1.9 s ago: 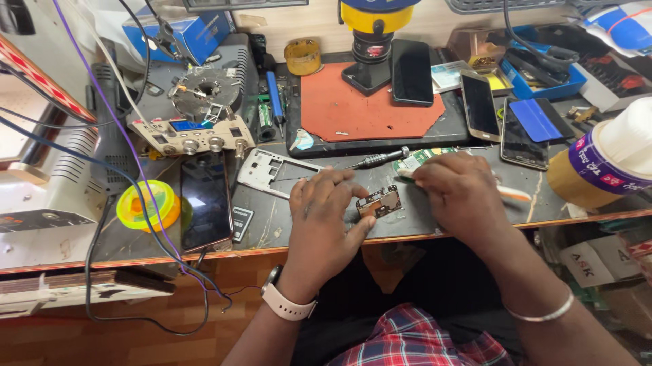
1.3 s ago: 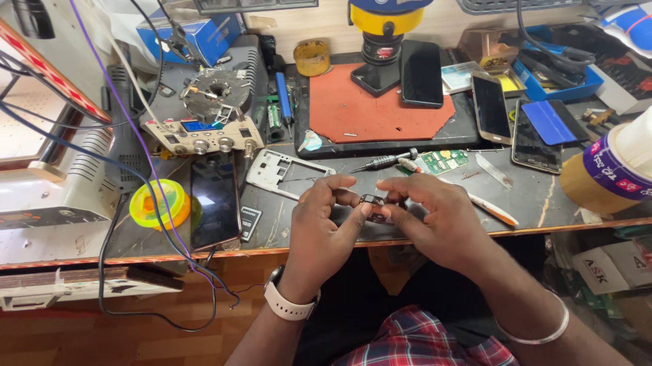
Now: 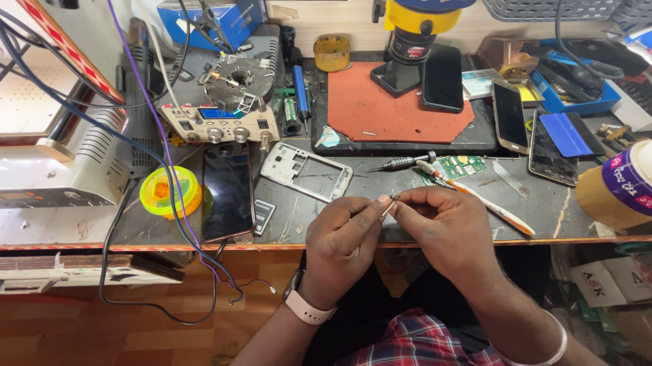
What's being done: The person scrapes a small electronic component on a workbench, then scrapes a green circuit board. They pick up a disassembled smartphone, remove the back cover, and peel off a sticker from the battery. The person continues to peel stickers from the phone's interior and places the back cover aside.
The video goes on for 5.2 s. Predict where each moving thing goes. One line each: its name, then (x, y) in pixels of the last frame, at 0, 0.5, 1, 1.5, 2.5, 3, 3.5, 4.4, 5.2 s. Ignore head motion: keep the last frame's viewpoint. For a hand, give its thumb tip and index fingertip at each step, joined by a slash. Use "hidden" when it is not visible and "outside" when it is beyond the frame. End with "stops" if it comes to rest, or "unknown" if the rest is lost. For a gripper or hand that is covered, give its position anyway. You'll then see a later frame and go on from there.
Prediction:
white and orange toothbrush: (477, 197) (477, 197) (477, 197) (477, 197) (477, 197) (465, 196) (477, 188) (439, 242) (438, 241)
small black and copper electronic component: (390, 205) (390, 211) (389, 215) (386, 211) (371, 210) (379, 217) (381, 215) (387, 215) (395, 213)
left hand: (380, 217)/(388, 195) (379, 223)/(394, 202) (383, 228)/(396, 211) (377, 219)/(387, 201) (367, 210)/(368, 183) (377, 211)/(377, 181) (391, 231)/(372, 201) (388, 228)/(380, 218) (396, 227)/(379, 223)
right hand: (396, 208)/(395, 203) (401, 212)/(397, 208) (404, 216)/(401, 216) (401, 216)/(401, 217) (436, 188)/(435, 180) (469, 210)/(467, 192) (475, 201)/(473, 167) (452, 277)/(433, 230) (458, 268)/(439, 227)

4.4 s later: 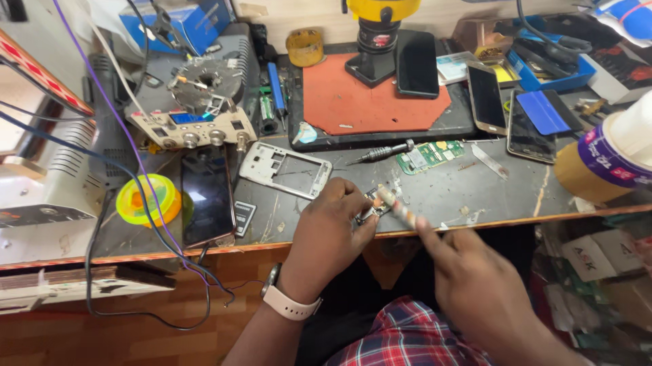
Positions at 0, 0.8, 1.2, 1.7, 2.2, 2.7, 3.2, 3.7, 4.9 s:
white and orange toothbrush: (425, 230) (423, 228) (432, 217) (421, 211) (412, 204) (416, 207) (412, 221) (417, 235) (411, 207)
left hand: (375, 220)/(367, 210) (382, 218)/(365, 215) (378, 220)/(362, 218) (377, 219)/(362, 217) (379, 218)/(360, 217) (380, 216)/(361, 216) (377, 219)/(360, 215) (376, 221)/(358, 221) (367, 217)/(350, 219)
right hand: (441, 263)/(420, 218) (447, 254)/(426, 215) (447, 253)/(425, 216) (444, 244)/(422, 210) (436, 238)/(411, 202) (440, 234)/(416, 202) (438, 238)/(410, 205) (440, 258)/(416, 218) (424, 239)/(402, 202)

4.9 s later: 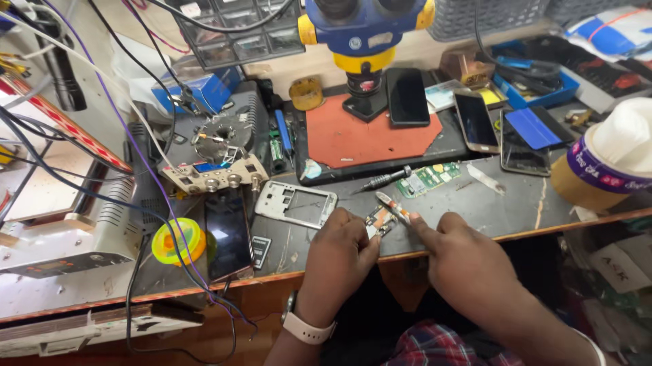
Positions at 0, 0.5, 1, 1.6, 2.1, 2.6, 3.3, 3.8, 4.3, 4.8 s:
white and orange toothbrush: (418, 228) (416, 229) (419, 241) (439, 175) (423, 188) (440, 244) (442, 243) (434, 247) (429, 243) (428, 239)
green circuit board: (428, 180) (428, 180) (428, 180) (428, 180) (412, 201) (415, 198) (413, 222) (408, 213) stops
left hand: (378, 241)/(361, 245) (381, 241)/(363, 242) (379, 239)/(365, 241) (381, 234)/(363, 232) (392, 241)/(380, 216) (421, 264)/(397, 215) (423, 262)/(392, 227) (394, 230)/(389, 223) stops
right hand: (437, 259)/(411, 224) (434, 257)/(412, 225) (436, 260)/(411, 226) (442, 207)/(453, 174) (425, 211)/(428, 181) (453, 273)/(432, 225) (458, 273)/(436, 226) (450, 287)/(426, 237) (443, 282)/(420, 233) (445, 282)/(420, 234)

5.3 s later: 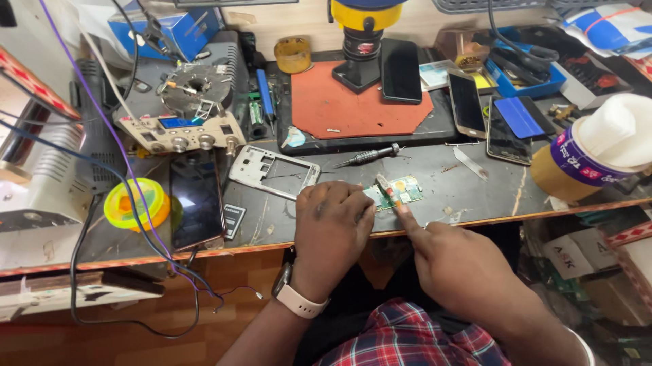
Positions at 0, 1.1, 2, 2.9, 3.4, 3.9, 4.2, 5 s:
white and orange toothbrush: (410, 220) (403, 228) (422, 231) (431, 189) (434, 178) (430, 166) (433, 176) (428, 158)
green circuit board: (393, 193) (394, 192) (391, 190) (391, 192) (384, 191) (380, 192) (379, 188) (372, 186)
left hand: (372, 208)/(366, 204) (373, 209)/(367, 205) (375, 211)/(369, 207) (371, 209)/(365, 206) (362, 209)/(357, 203) (361, 210)/(355, 205) (357, 202)/(352, 199) (355, 197)/(351, 192)
right hand: (419, 259)/(396, 211) (414, 263)/(395, 212) (428, 263)/(411, 214) (467, 203)/(441, 181) (420, 196)/(408, 173) (403, 179)/(387, 169) (403, 182)/(385, 170) (404, 176)/(393, 175)

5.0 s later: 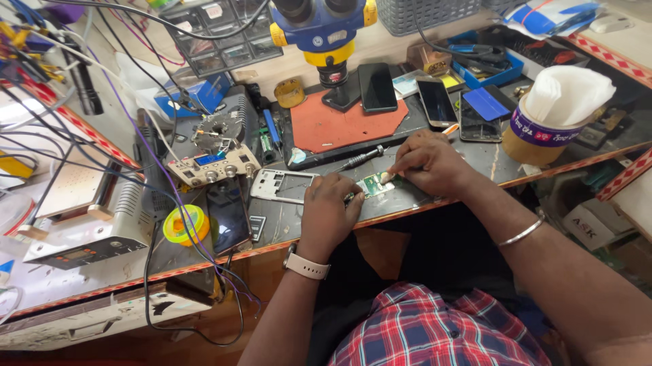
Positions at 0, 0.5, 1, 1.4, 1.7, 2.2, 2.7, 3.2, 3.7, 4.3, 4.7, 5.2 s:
white and orange toothbrush: (420, 153) (421, 148) (419, 144) (418, 146) (421, 143) (414, 147) (414, 147) (423, 151) (429, 148) stops
green circuit board: (374, 185) (384, 180) (384, 180) (384, 181) (384, 180) (381, 180) (375, 182) (380, 180) (375, 175) (379, 175) stops
left hand: (361, 197)/(357, 193) (364, 193)/(361, 189) (361, 189)/(359, 184) (360, 190)/(358, 183) (362, 188)/(360, 183) (361, 189)/(357, 184) (355, 195)/(353, 188) (364, 198)/(359, 189) (363, 194)/(359, 186) (366, 198)/(360, 189) (376, 192)/(363, 177) (381, 191)/(364, 174)
right hand: (403, 173)/(393, 173) (406, 166)/(396, 169) (410, 168)/(398, 172) (414, 170)/(404, 174) (414, 168)/(404, 170) (410, 174)/(400, 176) (406, 176)/(396, 179) (420, 178)/(406, 180) (417, 171)/(405, 172) (416, 170)/(404, 171) (423, 166)/(409, 165) (423, 169)/(409, 166)

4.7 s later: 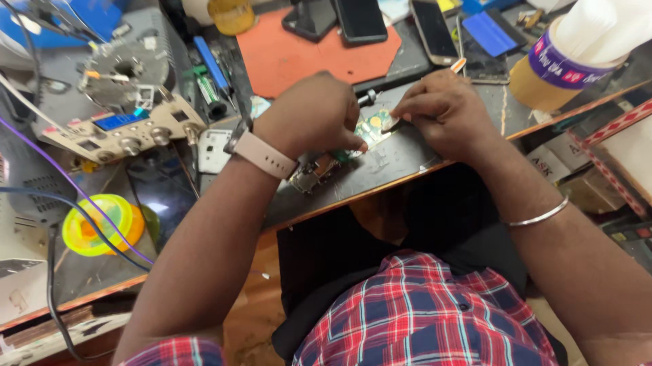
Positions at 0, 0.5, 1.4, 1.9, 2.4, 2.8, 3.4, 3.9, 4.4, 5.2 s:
left hand: (359, 153)/(341, 135) (365, 152)/(344, 131) (359, 146)/(358, 122) (356, 150)/(353, 127) (356, 149)/(355, 124) stops

